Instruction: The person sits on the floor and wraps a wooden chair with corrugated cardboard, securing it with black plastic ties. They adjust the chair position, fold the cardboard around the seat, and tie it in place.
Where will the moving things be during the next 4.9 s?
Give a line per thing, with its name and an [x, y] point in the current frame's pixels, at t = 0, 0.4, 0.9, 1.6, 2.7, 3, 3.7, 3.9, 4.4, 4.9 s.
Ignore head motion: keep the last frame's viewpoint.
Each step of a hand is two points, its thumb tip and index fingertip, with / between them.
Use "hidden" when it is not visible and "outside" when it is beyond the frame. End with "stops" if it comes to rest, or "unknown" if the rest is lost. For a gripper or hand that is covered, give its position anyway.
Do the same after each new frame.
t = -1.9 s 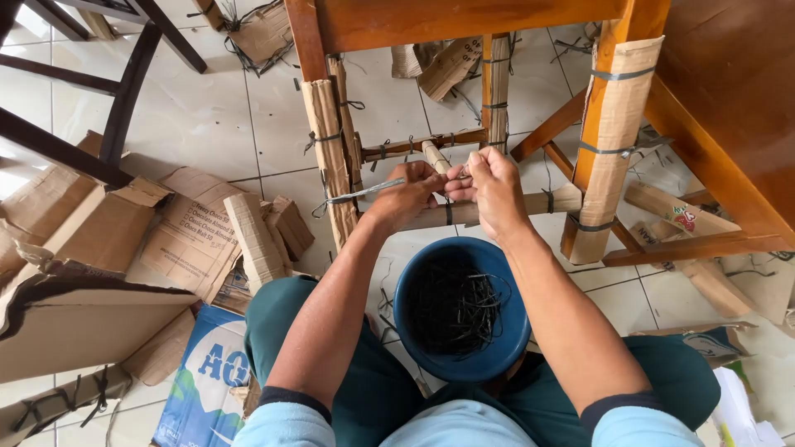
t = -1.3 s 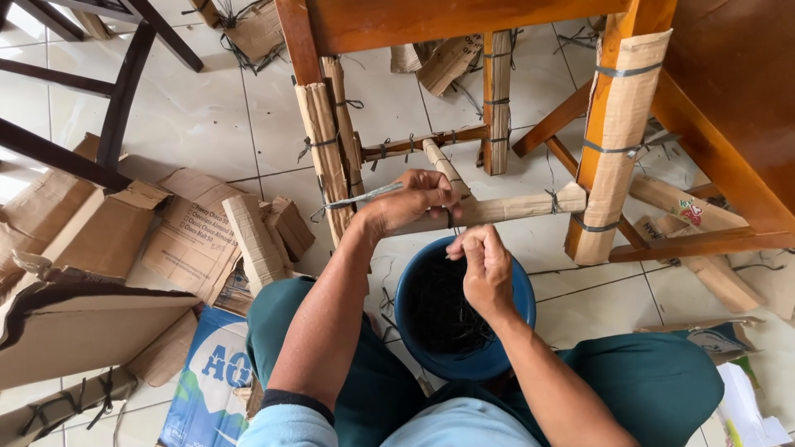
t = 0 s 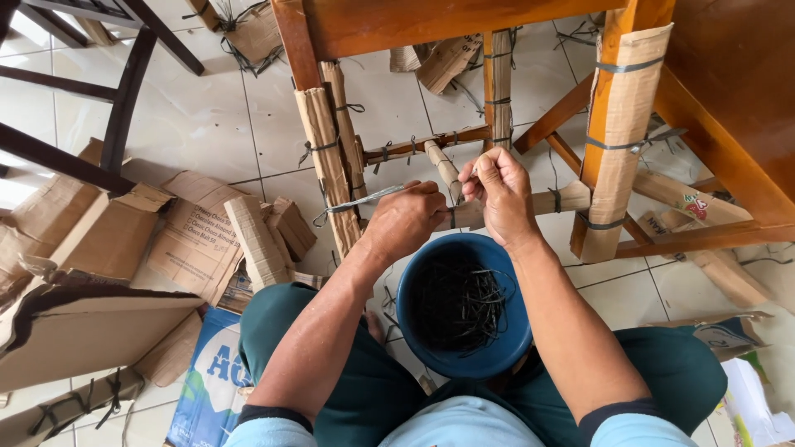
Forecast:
left hand: [446, 215]/[441, 215] [447, 201]/[439, 203] [460, 200]/[455, 200] [459, 209]/[460, 209] [451, 198]/[449, 182] [445, 209]/[444, 179] [441, 210]/[444, 206] [445, 212]/[443, 209] [442, 211]/[439, 209] [431, 209]/[427, 207]
right hand: [483, 154]/[477, 171] [483, 193]/[480, 218] [490, 226]/[477, 241] [483, 181]/[473, 162] [458, 205]/[453, 198] [459, 203]/[458, 204] [458, 197]/[453, 201] [458, 197]/[454, 200] [459, 199]/[453, 202] [462, 228]/[464, 237]

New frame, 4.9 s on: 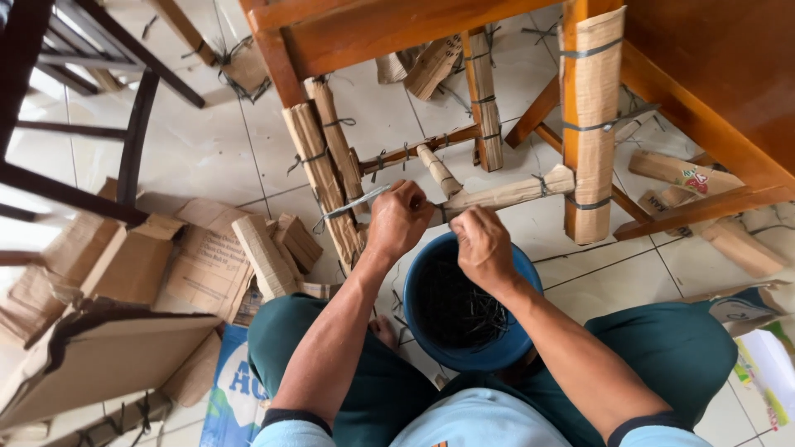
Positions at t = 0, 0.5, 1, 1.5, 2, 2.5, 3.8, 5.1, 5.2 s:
brown wooden chair with carved back: [429, 27] [429, 27] [425, 17] [416, 29] [429, 21] [433, 16] [462, 102] [455, 81] [455, 85]
blue plastic basin of ties: [470, 303] [470, 303] [470, 303] [470, 303] [470, 303] [470, 303] [470, 303] [599, 298] [624, 316]
black plastic tie: [441, 211] [446, 247] stops
left hand: [424, 209]/[420, 207] [364, 168]/[278, 156] [347, 176]/[325, 167] [356, 171]/[332, 181] [352, 176]/[333, 173] [352, 154]/[319, 149] [364, 206]/[363, 208] [365, 205]/[354, 212] [367, 205]/[354, 209]
right hand: [454, 223]/[457, 231] [610, 159]/[641, 143] [615, 144]/[590, 167] [613, 150]/[583, 168] [616, 152]/[592, 184] [604, 150]/[581, 166] [599, 197]/[581, 201] [649, 278]/[659, 266] [668, 286]/[675, 277]

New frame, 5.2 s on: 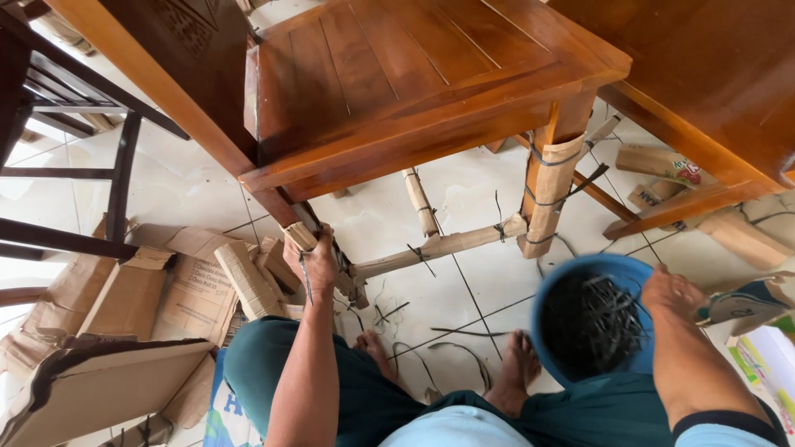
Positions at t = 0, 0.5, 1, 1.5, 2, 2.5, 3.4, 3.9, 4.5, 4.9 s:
brown wooden chair with carved back: [404, 106] [403, 114] [317, 169] [293, 158] [328, 130] [358, 156] [314, 183] [317, 172] [310, 198] [315, 180]
blue plastic basin of ties: [601, 323] [635, 308] stops
left hand: [325, 230]/[314, 235] [329, 245]/[323, 239] [340, 264]/[333, 255] [329, 260]/[321, 248] [298, 247]/[290, 231] [296, 247]/[295, 242] [319, 271]/[305, 269] [251, 232]/[239, 243] [217, 208]/[221, 209] [182, 174]/[189, 181]
right hand: [655, 287]/[664, 276] [606, 167]/[575, 161] [589, 165]/[576, 153] [586, 173]/[579, 168] [539, 204]/[510, 201] [526, 219]/[502, 218] [525, 100]/[521, 103] [456, 137]/[488, 126] [430, 205]/[468, 191] [378, 249]/[435, 228]

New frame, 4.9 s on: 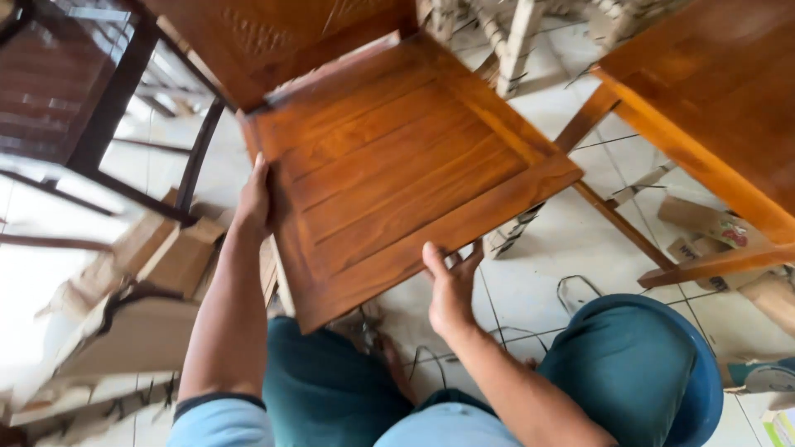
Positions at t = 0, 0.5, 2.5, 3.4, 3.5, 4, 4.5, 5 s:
brown wooden chair with carved back: [391, 168] [379, 157] [342, 53] stops
flattened Ichi Ocha cardboard box: [130, 341] [130, 341] [26, 94] hidden hidden hidden hidden hidden
left hand: [263, 155]/[263, 163] [306, 296]/[289, 287] outside unknown
right hand: [426, 239]/[476, 233] [441, 236]/[464, 227] [455, 204]/[448, 182] outside outside unknown

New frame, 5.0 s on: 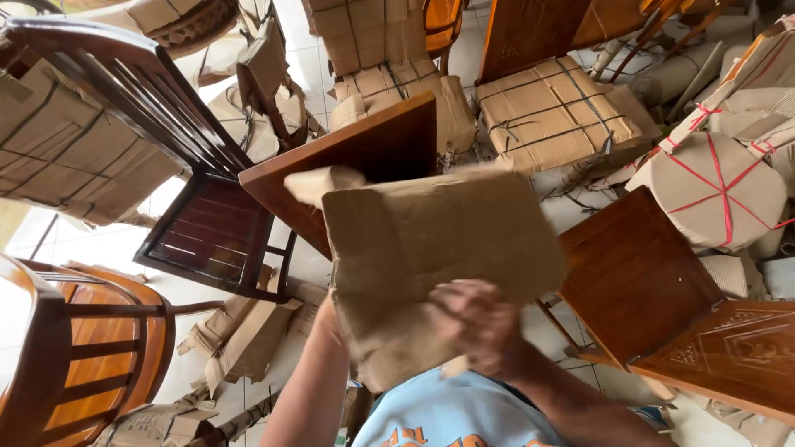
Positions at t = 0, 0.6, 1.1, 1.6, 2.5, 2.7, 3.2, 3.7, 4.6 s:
flattened Ichi Ocha cardboard box: [435, 261] [373, 233] [334, 136] [326, 172] [344, 168] [348, 167] [349, 169] [341, 168] [345, 173]
left hand: [380, 229]/[399, 215] [281, 275]/[280, 274] [259, 197]/[260, 196] [248, 168]/[230, 155] [286, 186]/[244, 175] [285, 185]/[250, 175] [290, 179]/[248, 169] [255, 173]/[220, 171] [215, 144]/[220, 141]
right hand: [463, 331]/[438, 305] [400, 336]/[392, 291] [424, 189]/[443, 146] [403, 162]/[407, 114] [414, 139]/[420, 89] [418, 142]/[451, 105] [423, 142]/[427, 122] [418, 119]/[425, 91] [425, 87]/[430, 96]

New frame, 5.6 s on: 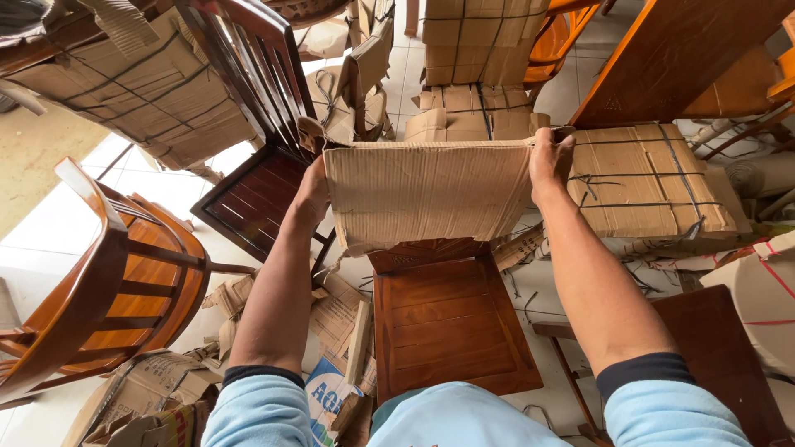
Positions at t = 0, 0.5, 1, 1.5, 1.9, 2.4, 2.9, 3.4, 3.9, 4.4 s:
flattened Ichi Ocha cardboard box: [429, 192] [429, 191] [435, 184] [444, 184] [451, 194] [419, 202] [421, 200] [420, 197] stops
left hand: [340, 157]/[350, 162] [331, 151]/[338, 148] [349, 193]/[339, 182] [352, 206]/[345, 151] [361, 209]/[357, 159] [539, 176]/[533, 137] [550, 166]/[524, 149] [527, 178]/[523, 150] [536, 177]/[522, 155] [531, 179]/[531, 149]
right hand: [542, 135]/[550, 139] [542, 133]/[552, 139] [568, 137]/[554, 142] [568, 143]/[578, 113] [560, 152]/[560, 152] [568, 153]/[561, 154] [561, 123]/[566, 132] [571, 139]/[548, 136] [552, 170]/[559, 153] [537, 167]/[542, 154]

